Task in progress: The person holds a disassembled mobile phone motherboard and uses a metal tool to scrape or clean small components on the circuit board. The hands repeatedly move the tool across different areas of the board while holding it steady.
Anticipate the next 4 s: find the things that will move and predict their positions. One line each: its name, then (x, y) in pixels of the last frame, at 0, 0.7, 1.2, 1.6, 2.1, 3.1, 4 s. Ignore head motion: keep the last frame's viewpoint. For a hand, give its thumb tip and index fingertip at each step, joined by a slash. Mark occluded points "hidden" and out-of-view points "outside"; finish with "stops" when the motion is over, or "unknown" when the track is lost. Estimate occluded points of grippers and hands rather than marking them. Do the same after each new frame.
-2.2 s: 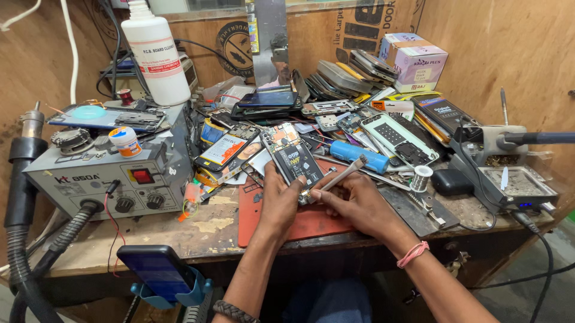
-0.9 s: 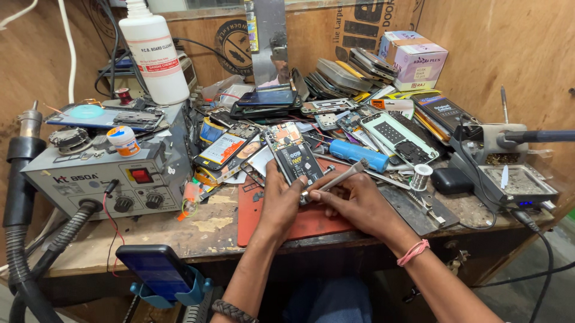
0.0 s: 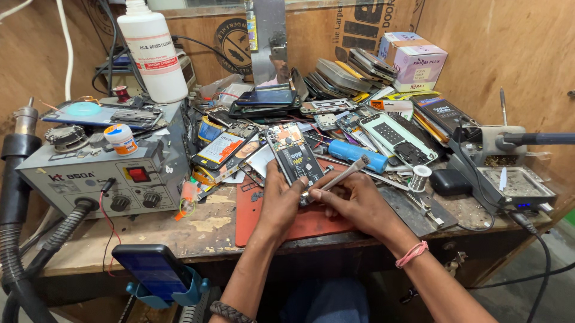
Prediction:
silver metal scraping tool: (343, 175) (343, 178) (343, 173) (342, 175) (342, 173) (349, 147) (350, 175)
right hand: (315, 194)/(313, 195) (314, 198)/(312, 196) (317, 193)/(315, 193) (316, 196)/(313, 195) (315, 196)/(313, 195) (346, 161)/(338, 180) (319, 186)/(325, 190)

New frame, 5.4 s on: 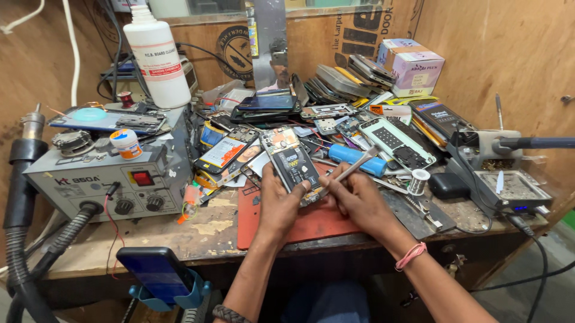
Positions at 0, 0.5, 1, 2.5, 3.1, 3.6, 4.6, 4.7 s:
silver metal scraping tool: (351, 168) (348, 172) (344, 173) (354, 172) (346, 175) (352, 188) (347, 197) (349, 195)
left hand: (306, 182)/(290, 162) (306, 182)/(288, 159) (307, 184)/(289, 159) (306, 183)/(287, 161) (304, 182)/(286, 160) (301, 178)/(285, 168) (300, 177)/(279, 164) (298, 177)/(277, 165)
right hand: (323, 179)/(329, 190) (320, 184)/(326, 192) (315, 190)/(322, 198) (327, 179)/(328, 185) (319, 190)/(317, 191) (319, 196)/(317, 187) (318, 202)/(314, 198) (322, 199)/(317, 195)

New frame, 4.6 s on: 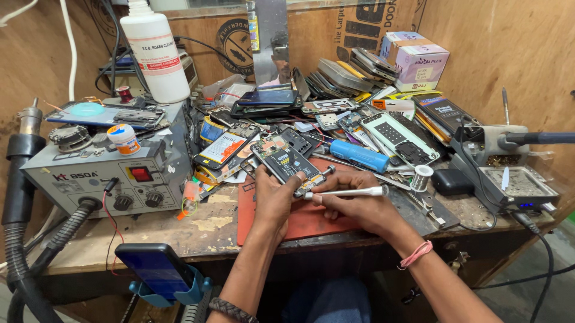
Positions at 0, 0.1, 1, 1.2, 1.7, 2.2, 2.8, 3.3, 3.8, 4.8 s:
opened smartphone with exposed battery and board: (286, 163) (285, 161) (269, 161) (270, 160) (254, 158) (255, 159) (262, 158) (264, 162) (263, 161) (270, 158)
silver metal scraping tool: (349, 193) (351, 191) (333, 161) (339, 164) (334, 170) hidden hidden hidden hidden (342, 168)
left hand: (300, 173)/(279, 160) (299, 173)/(278, 160) (284, 166)/(262, 156) (285, 166)/(262, 155) (269, 163)/(244, 153) (270, 163)/(248, 153) (276, 163)/(254, 153) (279, 166)/(258, 156) (277, 167)/(255, 159) (288, 173)/(256, 155)
right hand: (319, 198)/(315, 194) (323, 195)/(318, 191) (337, 172)/(340, 157) (360, 158)/(361, 151) (333, 184)/(325, 167) (331, 174)/(334, 162) (317, 178)/(312, 175) (319, 173)/(320, 171) (320, 173)/(322, 170) (311, 190)/(306, 179)

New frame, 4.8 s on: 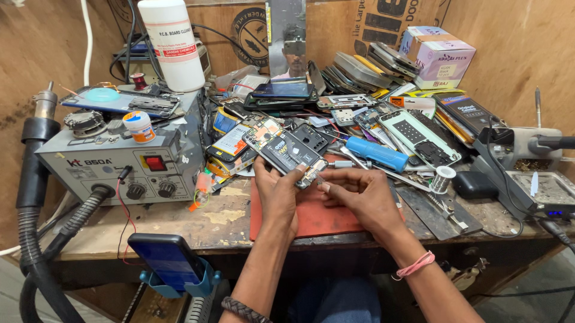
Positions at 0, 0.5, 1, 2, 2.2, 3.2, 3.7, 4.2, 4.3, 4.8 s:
right hand: (325, 186)/(320, 175) (328, 184)/(324, 174) (321, 184)/(322, 178) (321, 186)/(323, 186) (318, 190)/(321, 187) stops

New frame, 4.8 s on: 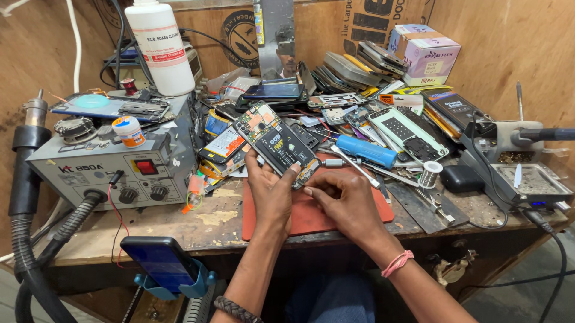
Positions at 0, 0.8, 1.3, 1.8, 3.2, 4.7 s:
tiny metal pin: (304, 188) (298, 185) (305, 185) (306, 183) (307, 180) (318, 176)
left hand: (299, 167)/(263, 140) (296, 166)/(264, 142) (294, 164)/(259, 141) (294, 167)/(263, 147) (292, 156)/(287, 154) (301, 158)/(297, 153)
right hand: (309, 190)/(309, 188) (307, 187)/(309, 191) (311, 187)/(311, 190) (309, 186)/(310, 187) (317, 178)/(316, 176) (325, 174)/(320, 173)

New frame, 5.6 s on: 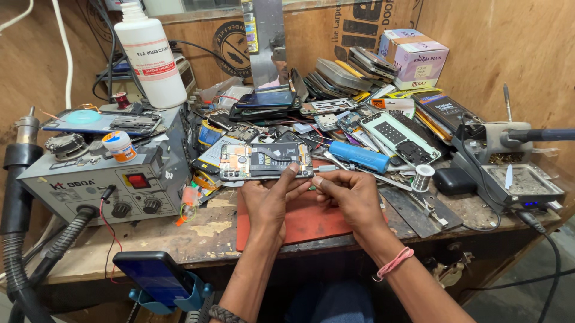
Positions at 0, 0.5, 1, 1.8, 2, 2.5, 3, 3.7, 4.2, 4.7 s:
left hand: (295, 166)/(291, 163) (283, 163)/(286, 165) (283, 166)/(288, 175) (289, 169)/(289, 175) (288, 169)/(288, 174) (284, 167)/(287, 173) (285, 168)/(291, 173) stops

